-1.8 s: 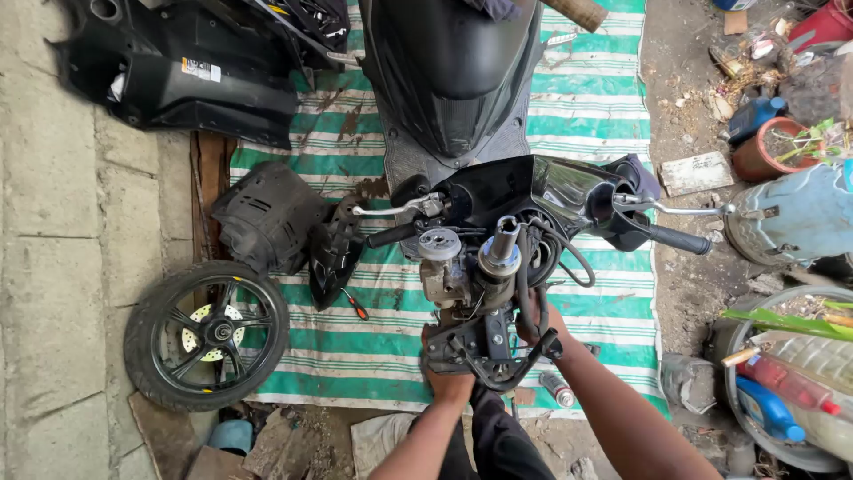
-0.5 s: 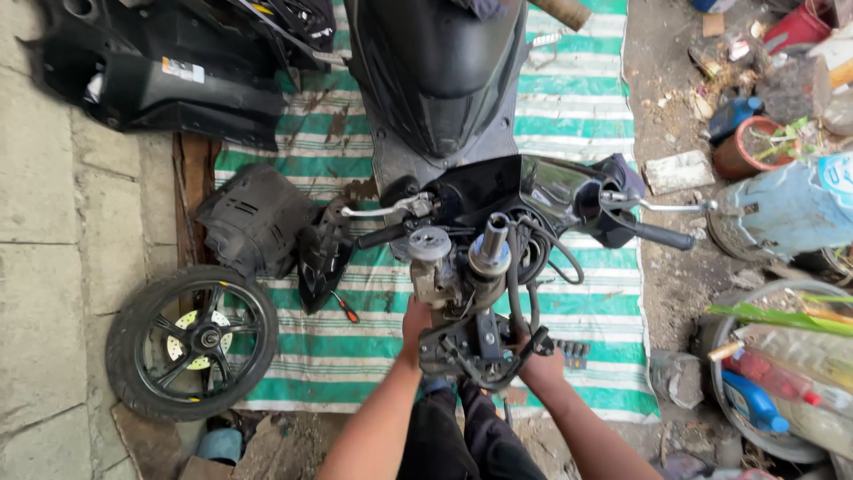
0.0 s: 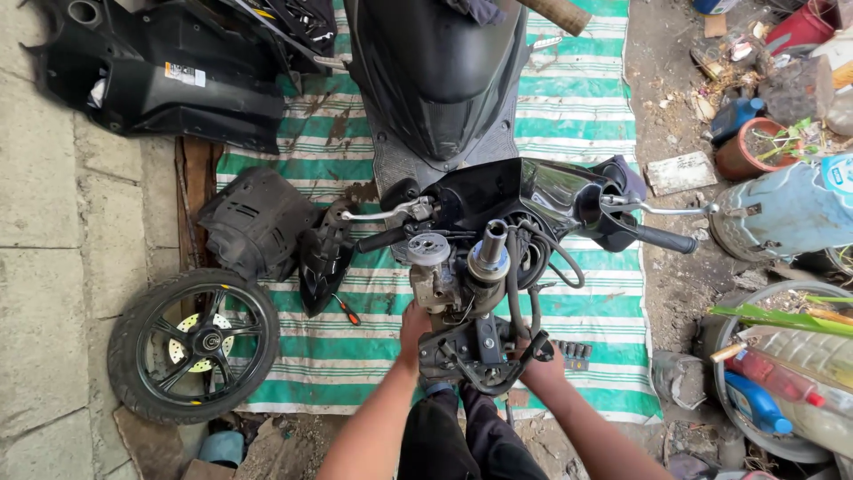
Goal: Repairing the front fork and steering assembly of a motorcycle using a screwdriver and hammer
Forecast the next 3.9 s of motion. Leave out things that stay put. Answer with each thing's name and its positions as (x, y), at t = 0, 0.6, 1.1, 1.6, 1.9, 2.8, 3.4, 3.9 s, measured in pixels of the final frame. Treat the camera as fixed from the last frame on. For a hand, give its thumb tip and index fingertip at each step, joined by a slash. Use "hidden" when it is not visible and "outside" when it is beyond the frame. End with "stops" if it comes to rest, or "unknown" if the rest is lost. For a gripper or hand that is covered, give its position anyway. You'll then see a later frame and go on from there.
front fork with steering stem: (489, 253) (493, 251) (491, 240) (485, 245) (485, 245) (483, 281) (484, 185) (481, 46)
left hand: (442, 303)/(431, 278) (456, 346)/(430, 334) (430, 317)/(411, 290) (371, 412)/(368, 416) (416, 364)/(412, 354) (444, 334)/(419, 300) (409, 275)/(420, 265) (441, 238)/(436, 231)
right hand: (518, 332)/(515, 354) (499, 327)/(505, 301) (514, 383)/(513, 342) (586, 459)/(590, 449) (577, 355)/(578, 342) (509, 352)/(504, 333) (506, 312)/(515, 312) (524, 271)/(518, 246)

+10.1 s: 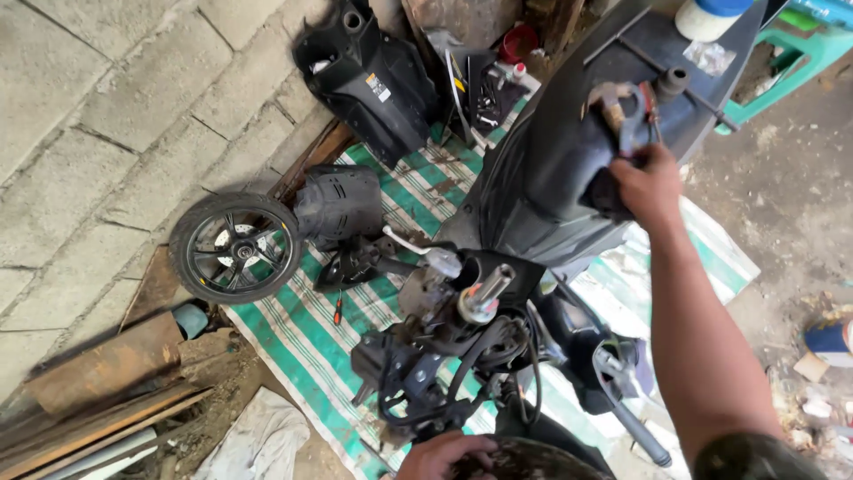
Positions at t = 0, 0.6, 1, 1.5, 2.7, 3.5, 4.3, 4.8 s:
front fork with steering stem: (484, 296) (484, 296) (503, 271) (496, 281) (506, 281) (488, 290) stops
hook spanner with red handle: hidden (597, 428) (598, 424) (592, 420) (520, 316) (522, 328) stops
dark purple rag: (610, 191) outside outside outside (502, 380) (521, 365) hidden hidden
left hand: (497, 474)/(495, 447) (338, 318)/(346, 319) (379, 332)/(381, 322) (360, 379)/(366, 369) (360, 367)/(373, 374) (323, 405)/(329, 399) (598, 399)/(592, 351) (600, 403)/(595, 354)
right hand: (617, 162)/(626, 159) (584, 450)/(595, 435) (597, 464)/(600, 437) (605, 453)/(595, 413) (523, 343)/(520, 313) (533, 360)/(529, 336) (465, 316)/(478, 306) (504, 334)/(522, 314)

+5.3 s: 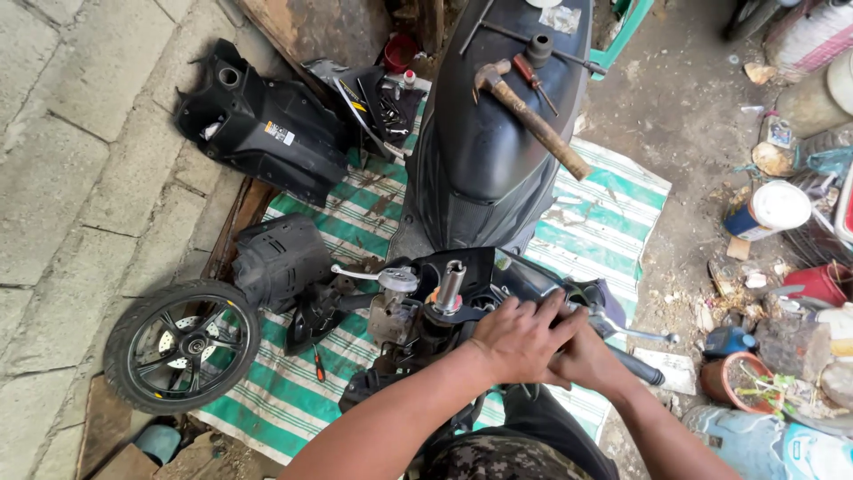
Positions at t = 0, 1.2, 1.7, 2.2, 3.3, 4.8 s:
large red-handled screwdriver: (533, 83) (545, 64) (603, 232) (554, 276) (556, 294) (533, 299)
hook spanner with red handle: (493, 316) (507, 309) (483, 329) (498, 327) (514, 335) (513, 334)
dark purple rag: hidden hidden hidden (566, 345) (584, 336) (585, 337)
left hand: (570, 383)/(588, 305) (571, 313)/(560, 314) (608, 368)/(550, 327) (559, 326)/(573, 327) (530, 308)/(511, 317) (543, 297)/(522, 283)
right hand: (541, 360)/(533, 325) (531, 60)/(563, 77) (630, 208)/(615, 207) (589, 275)/(580, 259) (592, 280)/(581, 276) (560, 292)/(551, 301)

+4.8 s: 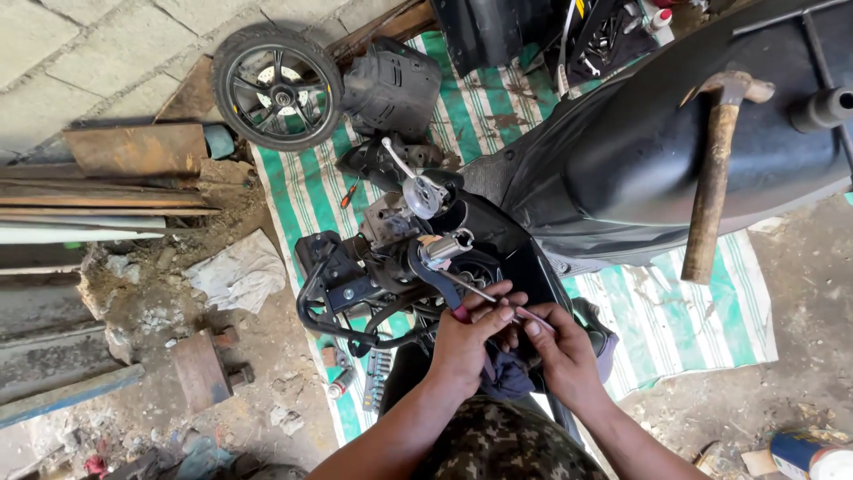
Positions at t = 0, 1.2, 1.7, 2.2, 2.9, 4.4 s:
left hand: (513, 312)/(512, 285) (497, 322)/(499, 277) (507, 329)/(499, 279) (499, 310)/(504, 279) (493, 309)/(500, 278) (497, 302)/(502, 289)
right hand: (529, 323)/(517, 321) (529, 315)/(533, 308) (524, 319)/(512, 311) (528, 321)/(537, 308) (530, 311)/(540, 311) (530, 337)/(525, 306)

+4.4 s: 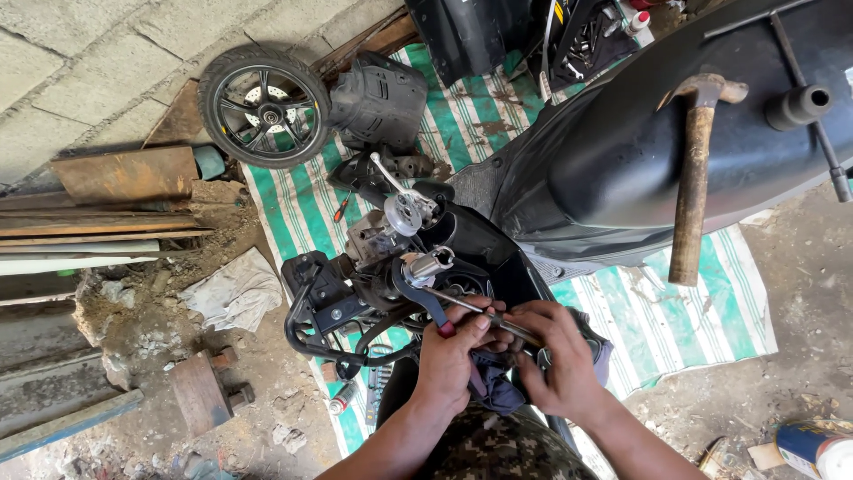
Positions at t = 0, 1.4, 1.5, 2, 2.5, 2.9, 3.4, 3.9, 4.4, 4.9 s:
wooden-handled claw hammer: (693, 177) (693, 177) (693, 177) (693, 177) (693, 177) (693, 177) (693, 177) (693, 177) (689, 173) (722, 337)
right hand: (523, 352)/(517, 321) (520, 335)/(507, 318) (521, 333)/(510, 316) (519, 331)/(508, 313) (516, 333)/(507, 317) (515, 332)/(506, 314) (515, 334)/(513, 319) (527, 352)/(522, 315) (660, 178)/(711, 172) (718, 353)/(711, 311)

